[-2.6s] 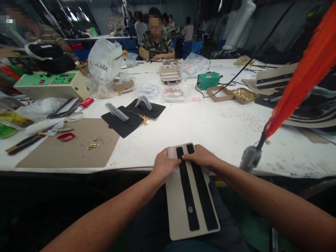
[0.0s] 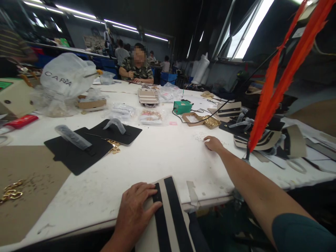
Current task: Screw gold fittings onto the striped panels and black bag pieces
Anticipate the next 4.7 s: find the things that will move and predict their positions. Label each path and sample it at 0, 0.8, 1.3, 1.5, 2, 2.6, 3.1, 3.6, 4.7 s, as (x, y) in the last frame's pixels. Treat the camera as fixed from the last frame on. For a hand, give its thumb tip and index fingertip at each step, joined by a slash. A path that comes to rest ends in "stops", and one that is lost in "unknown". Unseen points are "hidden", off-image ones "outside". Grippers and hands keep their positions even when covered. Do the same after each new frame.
black and beige striped bag panel with wrapped handle: (165, 224) outside outside outside outside outside outside outside outside
gray electric screwdriver on orange strap: (244, 172) (244, 172) (244, 172) (244, 172) (244, 172) (244, 172) (243, 197) (166, 196) (146, 198)
left hand: (157, 202)/(157, 193) (161, 205)/(159, 195) (163, 207)/(160, 196) (163, 208)/(159, 197) (163, 208)/(160, 197) (163, 205)/(161, 196) stops
right hand: (203, 141)/(205, 140) (209, 150)/(208, 153) (163, 205)/(162, 209) (162, 201)/(162, 204) (160, 200)/(163, 203) (230, 203)/(236, 198) (231, 186)/(229, 187) (157, 182)/(164, 183) (147, 192)/(153, 198)

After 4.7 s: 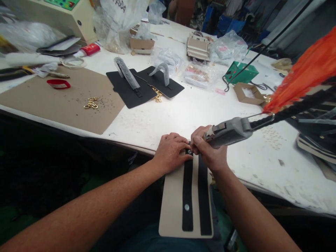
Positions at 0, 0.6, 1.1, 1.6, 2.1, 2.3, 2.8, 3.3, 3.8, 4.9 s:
black and beige striped bag panel with wrapped handle: (187, 192) (188, 192) (185, 187) (184, 188) (188, 189) (188, 188) (189, 188) (190, 189) (190, 185) (228, 158)
gray electric screwdriver on orange strap: (223, 134) (224, 136) (234, 149) (232, 143) (232, 143) (235, 142) (237, 142) outside (275, 178) (270, 182)
left hand: (192, 157)/(191, 150) (192, 157)/(191, 150) (194, 155)/(190, 149) (197, 157)/(196, 152) (198, 158)/(197, 152) (198, 158)/(197, 152) (198, 158)/(197, 152) (199, 158)/(199, 150) (198, 156)/(199, 149) (194, 140)/(194, 143)
right hand: (194, 136)/(197, 144) (193, 134)/(198, 142) (199, 150)/(202, 149) (208, 134)/(209, 145) (208, 134)/(210, 144) (210, 134)/(210, 146) (211, 135)/(212, 146) (304, 104)/(308, 64) (260, 180)/(261, 179) (249, 166)/(231, 158)

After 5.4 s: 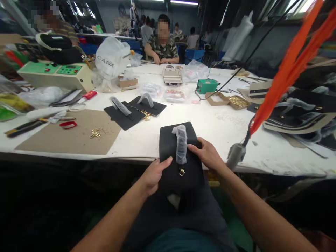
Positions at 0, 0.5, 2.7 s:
black and beige striped bag panel with wrapped handle: (180, 155) (173, 162) hidden
left hand: (174, 160)/(179, 156) (172, 165)/(175, 164) unknown
right hand: (188, 145)/(188, 141) (182, 177)/(182, 176) unknown

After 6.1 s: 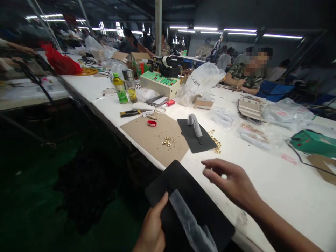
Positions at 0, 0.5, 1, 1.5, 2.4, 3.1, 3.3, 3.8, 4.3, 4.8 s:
black and beige striped bag panel with wrapped handle: (189, 213) (205, 231) outside outside outside outside hidden hidden outside outside
gold ring fitting: hidden (166, 143) (205, 154) outside outside outside outside hidden hidden hidden
right hand: (201, 175)/(198, 170) (167, 145)/(167, 145) (208, 153)/(202, 153) outside outside outside unknown

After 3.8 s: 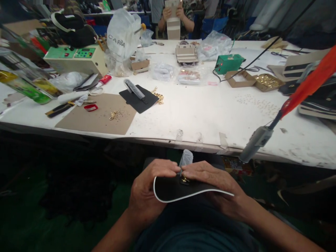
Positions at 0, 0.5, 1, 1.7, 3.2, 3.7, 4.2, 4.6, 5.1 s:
black and beige striped bag panel with wrapped handle: (189, 188) (183, 164) (186, 162) (184, 153) (185, 149) (182, 163) (183, 164) (183, 164) (184, 162)
left hand: (180, 186)/(176, 177) (179, 150)/(175, 146) (181, 134)/(179, 129) (180, 134)/(182, 129) (181, 134)/(182, 129) (184, 138)/(183, 131) stops
right hand: (200, 191)/(185, 176) (184, 151)/(185, 155) (186, 134)/(187, 136) (186, 128)/(188, 130) (229, 110)/(233, 112) (219, 115)/(218, 117) (183, 132)/(184, 136) (183, 132)/(184, 133) (197, 129)/(196, 130)

